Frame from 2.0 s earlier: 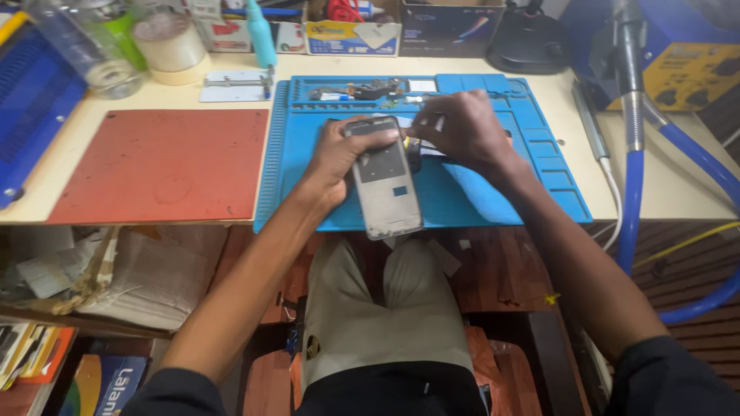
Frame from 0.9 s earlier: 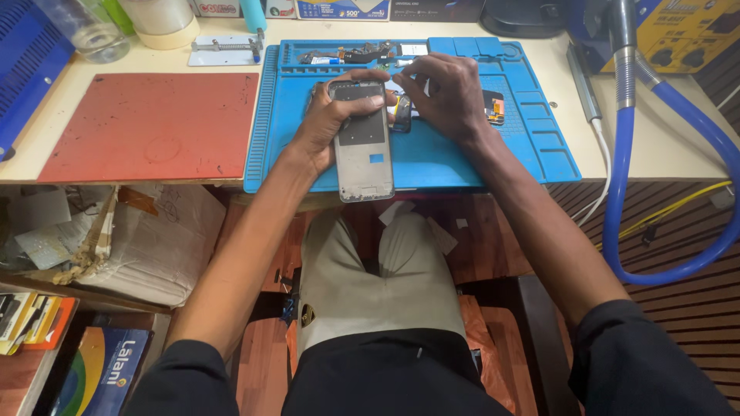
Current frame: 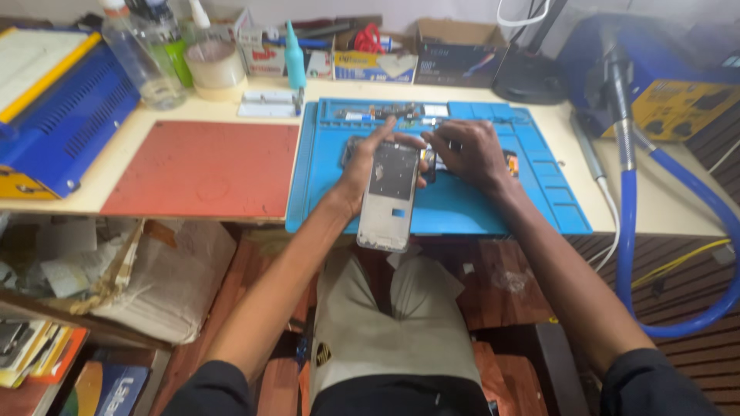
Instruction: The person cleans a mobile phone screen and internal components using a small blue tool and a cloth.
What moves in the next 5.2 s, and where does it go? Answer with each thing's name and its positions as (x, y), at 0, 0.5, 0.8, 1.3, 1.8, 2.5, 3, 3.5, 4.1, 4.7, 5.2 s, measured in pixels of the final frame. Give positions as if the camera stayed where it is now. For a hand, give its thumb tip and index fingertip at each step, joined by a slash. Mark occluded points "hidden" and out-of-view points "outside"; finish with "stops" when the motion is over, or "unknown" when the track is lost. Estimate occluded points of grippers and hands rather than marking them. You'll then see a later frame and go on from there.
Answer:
gray and black phone frame: (388, 195) (388, 197) (386, 186) (344, 112) (330, 118) (315, 117) (319, 120) (311, 116) (322, 118) (356, 97) (375, 124)
small blue-handled tool: (305, 43) (305, 43) (305, 43) (305, 43) (305, 43) outside outside outside outside outside (424, 62)
left hand: (390, 119)/(418, 145) (410, 155)/(422, 145) (406, 136)/(418, 129) (382, 72)/(386, 71) (372, 87)/(382, 94) (358, 89)/(363, 104) (358, 97)/(364, 108) (353, 85)/(360, 99) (343, 80)/(355, 76) (328, 16)/(377, 35) (356, 52)/(397, 68)
right hand: (428, 137)/(435, 142) (438, 105)/(431, 99) (437, 91)/(433, 83) (383, 57)/(380, 52) (347, 17)/(341, 22) (324, 6)/(328, 2) (318, 36)/(314, 35) (328, 5)/outside outside outside (431, 46)/(427, 50)

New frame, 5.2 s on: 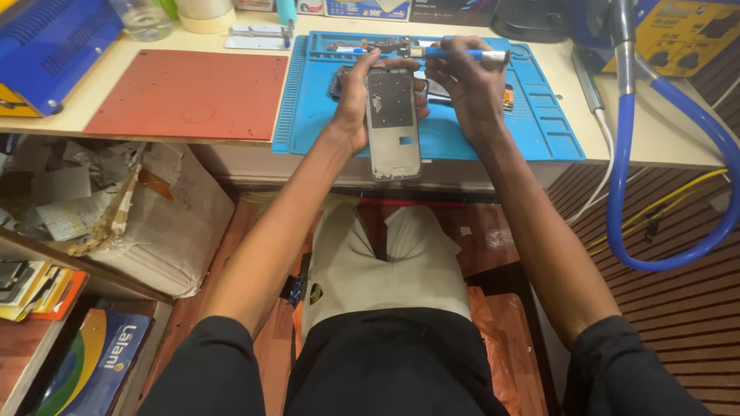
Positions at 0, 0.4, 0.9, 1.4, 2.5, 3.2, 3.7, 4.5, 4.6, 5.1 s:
gray and black phone frame: (392, 122) (404, 158) (411, 178) (405, 182) (423, 183) (427, 189) stops
small blue-handled tool: (458, 54) (493, 129) (506, 170) (537, 179) (491, 193) (473, 200) (469, 203) (471, 200) (467, 205) (478, 199)
left hand: (375, 48)/(416, 65) (388, 92)/(419, 100) (391, 111)/(435, 128) (371, 106)/(432, 131) (396, 122)/(426, 128) (378, 104)/(421, 133) (382, 104)/(425, 134) (378, 105)/(419, 136) stops
right hand: (454, 42)/(449, 46) (441, 95)/(439, 97) (448, 121)/(444, 121) (446, 127)/(442, 127) (433, 139)/(438, 131) (427, 147)/(430, 140) (428, 150)/(428, 143) (430, 145)/(436, 143) (424, 148)/(430, 147) (434, 140)/(436, 141)

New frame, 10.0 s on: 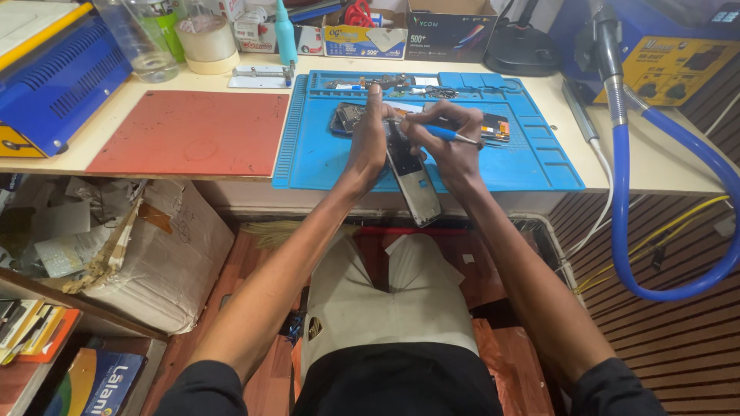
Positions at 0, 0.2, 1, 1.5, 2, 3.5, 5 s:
gray and black phone frame: (412, 172) (412, 170) (411, 170) (408, 163) (417, 140) (419, 133) (403, 125)
small blue-handled tool: (441, 132) (445, 128) (449, 128) (464, 120) (460, 126) (445, 125) (408, 152)
left hand: (369, 85)/(405, 118) (368, 84)/(400, 118) (372, 86)/(403, 119) (370, 88)/(402, 112) (355, 85)/(394, 98) (386, 100)/(426, 99) (392, 97)/(414, 113)
right hand: (409, 125)/(411, 125) (414, 121)/(415, 118) (417, 119)/(421, 121) (443, 102)/(445, 101) (427, 114)/(421, 117) (414, 113)/(419, 87) (383, 157)/(383, 147)

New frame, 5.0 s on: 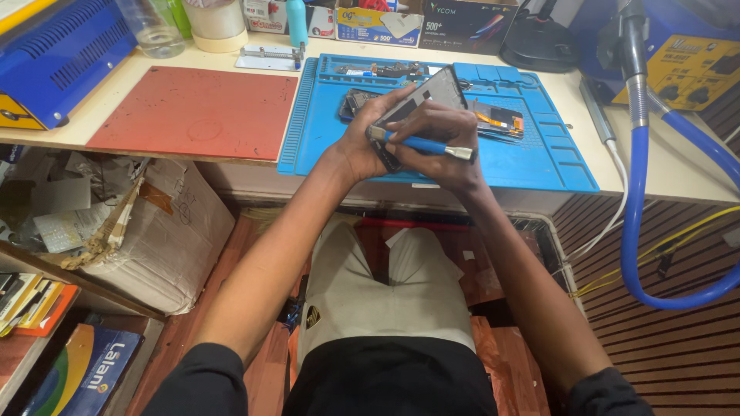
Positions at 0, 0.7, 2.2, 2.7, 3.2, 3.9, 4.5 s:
small blue-handled tool: (421, 143) (425, 143) (438, 143) (435, 153) (442, 138) (435, 144) (427, 152)
right hand: (395, 148)/(395, 137) (394, 140)/(400, 132) (410, 131)/(414, 127) (405, 138)/(411, 140) (415, 123)/(417, 122) (405, 128)/(413, 133) (399, 141)/(406, 135)

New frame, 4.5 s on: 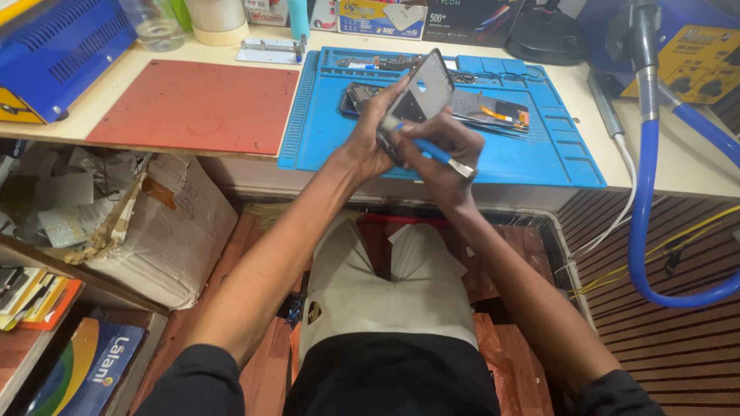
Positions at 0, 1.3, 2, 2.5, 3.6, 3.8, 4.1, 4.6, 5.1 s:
gray and black phone frame: (415, 105) (417, 115) (416, 118) (414, 120) (416, 116) (416, 115) (414, 115) (416, 129) (418, 127)
small blue-handled tool: (429, 148) (448, 131) (458, 118) (463, 117) (422, 155) (444, 132) (425, 152) (474, 110) (481, 108)
left hand: (404, 74)/(439, 101) (408, 84)/(435, 108) (408, 83)/(439, 103) (408, 87)/(436, 104) (405, 80)/(428, 99) (399, 90)/(424, 105) (408, 72)/(434, 91) (407, 93)/(441, 107) (414, 88)/(452, 104)
right hand: (400, 138)/(408, 131) (417, 119)/(423, 113) (431, 102)/(437, 102) (435, 98)/(441, 97) (390, 142)/(396, 136) (408, 115)/(415, 109) (394, 140)/(402, 137) (443, 92)/(448, 86) (452, 89)/(458, 86)

